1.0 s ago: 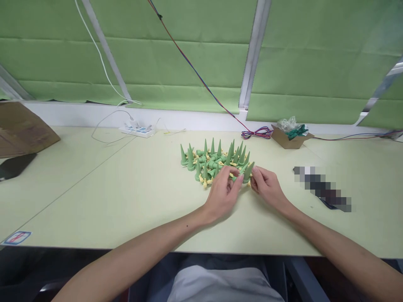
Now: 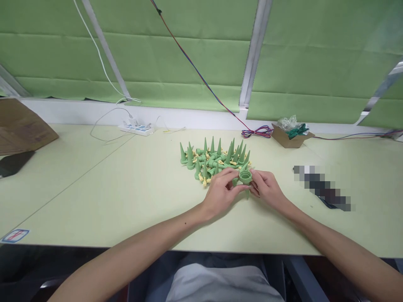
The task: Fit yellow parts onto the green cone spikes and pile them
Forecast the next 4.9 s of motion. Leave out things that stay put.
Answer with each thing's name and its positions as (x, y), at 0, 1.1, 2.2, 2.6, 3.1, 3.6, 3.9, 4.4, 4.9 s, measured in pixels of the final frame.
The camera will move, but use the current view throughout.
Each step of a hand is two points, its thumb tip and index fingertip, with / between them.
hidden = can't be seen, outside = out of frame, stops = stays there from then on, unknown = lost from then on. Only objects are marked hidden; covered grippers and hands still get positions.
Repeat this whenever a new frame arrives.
left hand: (250, 185)/(244, 184) (245, 173)/(241, 185) (241, 171)/(244, 180) stops
right hand: (250, 170)/(259, 188) (249, 174)/(254, 186) (242, 175)/(253, 188) (243, 181)/(254, 191) (239, 185)/(242, 192) (238, 185)/(242, 192) (238, 186)/(242, 192) (237, 186)/(241, 192) (236, 187)/(245, 195)

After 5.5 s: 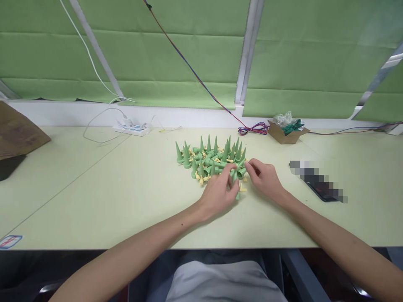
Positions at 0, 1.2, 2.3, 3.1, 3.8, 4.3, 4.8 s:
green plastic cone spike: (237, 186) (240, 198) (237, 192) (236, 189) (238, 191) stops
small yellow plastic part: (243, 190) (247, 200) (241, 190) (242, 188) (243, 190) (248, 195) (249, 192)
left hand: (239, 180)/(240, 171) (252, 209)/(241, 197) (239, 178)/(238, 181) (237, 169)/(236, 181) (240, 183)/(240, 186) (247, 193)/(244, 193) (250, 197)/(247, 189)
right hand: (247, 164)/(253, 175) (248, 178)/(248, 181) (253, 172)/(254, 176) (241, 173)/(238, 173) (244, 168)/(242, 169) stops

